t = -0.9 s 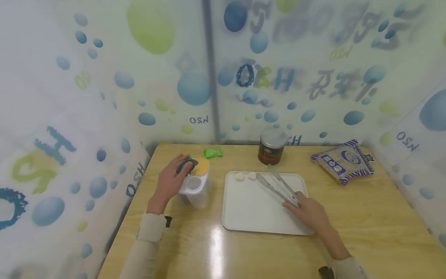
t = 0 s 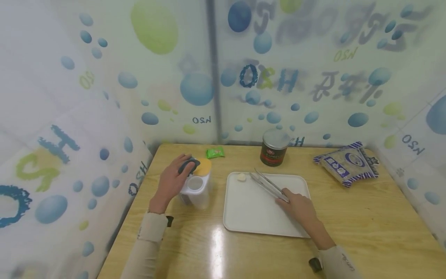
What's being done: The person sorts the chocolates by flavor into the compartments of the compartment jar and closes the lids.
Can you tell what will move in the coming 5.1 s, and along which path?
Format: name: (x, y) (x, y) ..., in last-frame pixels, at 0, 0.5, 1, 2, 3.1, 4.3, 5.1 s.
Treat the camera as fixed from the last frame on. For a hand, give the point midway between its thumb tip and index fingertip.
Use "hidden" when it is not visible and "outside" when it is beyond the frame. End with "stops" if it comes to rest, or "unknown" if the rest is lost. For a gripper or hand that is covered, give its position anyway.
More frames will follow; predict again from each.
metal tongs: (275, 190) (269, 186) (239, 187) (223, 193) (261, 191) (253, 184) (219, 191)
white chocolate piece: (254, 177) (247, 170) (215, 169) hidden hidden hidden hidden
white chocolate piece: (241, 177) (241, 177) (241, 177) (241, 177) (241, 177) (231, 166) (197, 177)
right hand: (276, 199) (268, 195) (241, 197) (227, 203) (260, 198) (252, 194) (225, 201)

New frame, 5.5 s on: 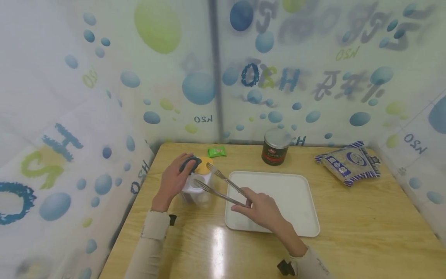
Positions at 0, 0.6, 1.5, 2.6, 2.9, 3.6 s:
metal tongs: (229, 191) (289, 184) (352, 214) (347, 216) (353, 224) (353, 224)
dark blue jar lid flap: (190, 164) (190, 163) (191, 163) (195, 168) (196, 179) (198, 182)
right hand: (231, 201) (288, 190) (350, 224) (335, 208) (273, 194) (197, 177)

